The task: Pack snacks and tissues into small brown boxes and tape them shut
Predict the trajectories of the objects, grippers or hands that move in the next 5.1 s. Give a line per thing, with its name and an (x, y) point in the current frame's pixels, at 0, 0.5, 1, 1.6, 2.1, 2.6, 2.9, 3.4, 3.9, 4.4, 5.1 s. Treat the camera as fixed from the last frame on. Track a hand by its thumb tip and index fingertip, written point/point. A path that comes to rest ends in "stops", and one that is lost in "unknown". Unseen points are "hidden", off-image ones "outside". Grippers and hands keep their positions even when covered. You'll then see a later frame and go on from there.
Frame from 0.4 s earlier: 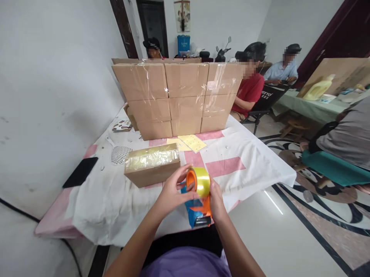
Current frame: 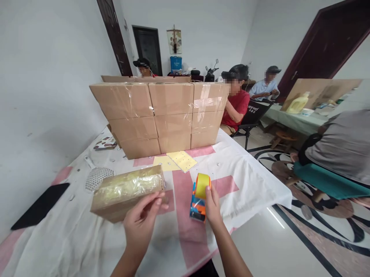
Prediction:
small brown box with taped top: (128, 192) (128, 192) (128, 192) (128, 192) (128, 192) (128, 192) (128, 192) (128, 192) (128, 192) (139, 191) (137, 190)
orange and blue tape dispenser: (200, 197) (196, 188) stops
strip of clear tape: (162, 194) (147, 201) (133, 209) (117, 226) (116, 222) (121, 232) (120, 241) (121, 246) (129, 202) (128, 203) hidden
left hand: (161, 199)/(160, 193) (145, 203)/(142, 199) (127, 209)/(133, 204) (113, 217)/(123, 214) (117, 218)/(123, 214) (122, 229)/(128, 224) (119, 238)/(128, 230) (117, 241)/(129, 228) (120, 195)/(130, 189) (131, 182)/(134, 186) (134, 182)/(134, 183)
right hand: (205, 185)/(198, 184) (203, 176)/(198, 177) (208, 174)/(206, 176) (206, 173)/(205, 175) (211, 178)/(211, 180) (121, 235)/(123, 237) (116, 247)/(126, 254) (119, 259)/(127, 265) (131, 213)/(135, 221) (116, 238)/(121, 246) (126, 236)/(132, 243)

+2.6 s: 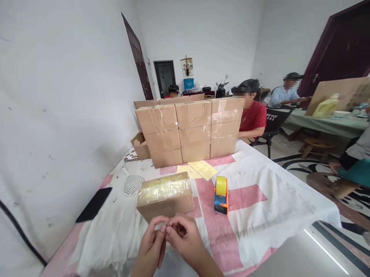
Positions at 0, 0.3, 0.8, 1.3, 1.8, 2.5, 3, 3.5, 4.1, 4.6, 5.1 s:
small brown box with taped top: (165, 197) (165, 197) (165, 197) (165, 197) (170, 195) (169, 194) (166, 195) (160, 207) (156, 213) (159, 216) (161, 215)
strip of clear tape: (164, 227) (164, 234) (166, 237) (168, 200) (164, 205) hidden hidden hidden hidden hidden hidden
small blue-bordered white sticker: hidden hidden hidden hidden hidden hidden hidden (191, 201) (193, 203) (186, 166) (186, 169)
small white label sticker: (182, 173) (182, 173) (182, 173) (182, 173) (182, 173) (182, 173) (182, 173) (182, 173) (182, 173) (182, 173) (178, 165)
left hand: (165, 223)/(166, 223) (164, 230)/(166, 227) (165, 231)/(169, 224) (162, 193)/(167, 190) (165, 185)/(168, 190) (168, 186)/(167, 187) (165, 211)/(172, 192) (157, 222)/(168, 204) (154, 228)/(168, 209) (155, 229)/(168, 211) (159, 228)/(168, 210)
right hand: (165, 228)/(165, 231) (164, 237)/(170, 246) (166, 247)/(173, 254) (171, 209)/(175, 217) (156, 235)/(160, 243) (163, 236)/(168, 242) (201, 201)/(200, 209) (193, 203)/(191, 197) (197, 200)/(196, 202) (189, 164)/(186, 163) (183, 171)/(182, 171)

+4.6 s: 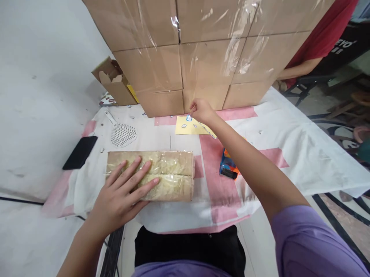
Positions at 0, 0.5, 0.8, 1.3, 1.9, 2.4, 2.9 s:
small brown box with taped top: (151, 176) (153, 175) (155, 172) (157, 158) (154, 157) (156, 159) (188, 117)
small white label sticker: (184, 125) (178, 115) (173, 105) (205, 150) (194, 166) hidden hidden
left hand: (146, 192)/(160, 179) (150, 193)/(160, 178) (148, 188)/(160, 175) (151, 175)/(154, 168) (148, 175)/(156, 168) (139, 199)/(145, 180) (175, 122)/(187, 77)
right hand: (194, 116)/(190, 112) (185, 123)/(184, 124) (175, 106)/(174, 109) (207, 149)/(207, 149) (196, 167)/(193, 166) (191, 179)/(198, 157) (215, 174)/(273, 113)

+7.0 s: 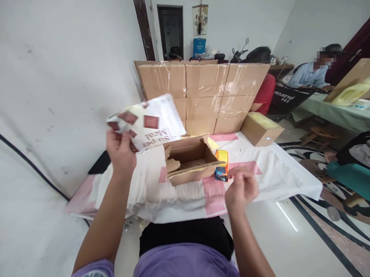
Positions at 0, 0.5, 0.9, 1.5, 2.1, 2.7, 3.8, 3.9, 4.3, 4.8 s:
white and brown snack packet: (148, 123) (194, 160) (190, 160) hidden hidden hidden hidden hidden hidden hidden
left hand: (130, 131)/(126, 131) (186, 162)/(185, 163) (174, 171)/(174, 169) (172, 164)/(172, 158) (169, 150)/(173, 153) (169, 146)/(169, 148) (206, 124)/(199, 127) (206, 123)/(199, 127) (195, 128)/(191, 128) (159, 148)/(158, 148)
right hand: (234, 171)/(231, 176) (227, 149)/(225, 148) (229, 149)/(208, 150) (206, 157)/(210, 145) (205, 158)/(206, 149) stops

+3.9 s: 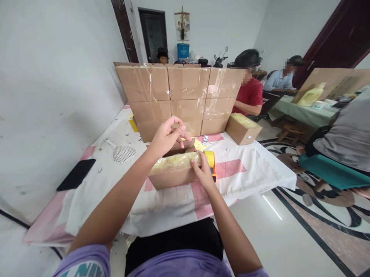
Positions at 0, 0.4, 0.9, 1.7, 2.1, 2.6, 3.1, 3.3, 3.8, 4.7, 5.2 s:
small brown box with torn flaps: (175, 167) (174, 166) (173, 164) (173, 166) (173, 168) (173, 168) (173, 171) (174, 166) (176, 163) (177, 160) (177, 159)
left hand: (188, 126)/(182, 129) (178, 130)/(174, 131) (141, 154)/(140, 154) (167, 136)/(166, 135) (174, 153)/(174, 149) (167, 151)/(172, 148) (175, 161)/(179, 160) (174, 168)/(179, 166) (177, 172)/(179, 160) (174, 171)/(178, 163) (175, 170)/(176, 158)
right hand: (192, 160)/(193, 149) (192, 160)/(194, 150) (193, 160)/(194, 150) (192, 159)/(196, 146) (177, 152)/(176, 150) (181, 142)/(185, 146) (179, 155)/(178, 157) (178, 151)/(185, 148) (222, 145)/(221, 146) (209, 137)/(206, 136) (211, 135)/(209, 136)

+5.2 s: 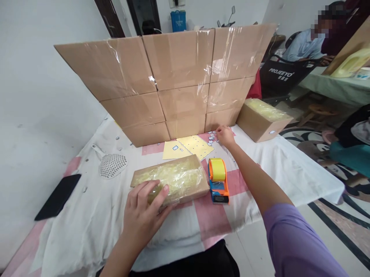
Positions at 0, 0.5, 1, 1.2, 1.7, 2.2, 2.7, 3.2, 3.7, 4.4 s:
small brown box with torn flaps: (171, 183) (170, 182) (160, 185) (163, 189) (159, 190) (158, 192) (156, 191) (157, 188) (160, 185) (163, 189)
small white label sticker: (217, 133) (219, 172) hidden hidden hidden hidden (205, 192) (206, 195) (206, 197) hidden
left hand: (169, 197)/(169, 186) (140, 186)/(131, 171) (134, 188)/(126, 173) (140, 187)/(130, 172) (140, 187)/(129, 172) (141, 187)/(127, 173) (137, 188)/(127, 172) (136, 189)/(126, 173) (135, 188)/(127, 172) (139, 188)/(130, 171)
right hand: (219, 132)/(216, 133) (224, 172)/(220, 174) (204, 185)/(201, 189) (204, 183)/(202, 187) (205, 185)/(200, 189) (205, 195)/(197, 186) (219, 194)/(213, 188) (206, 193)/(203, 195) (211, 193)/(208, 195) (202, 188)/(199, 189)

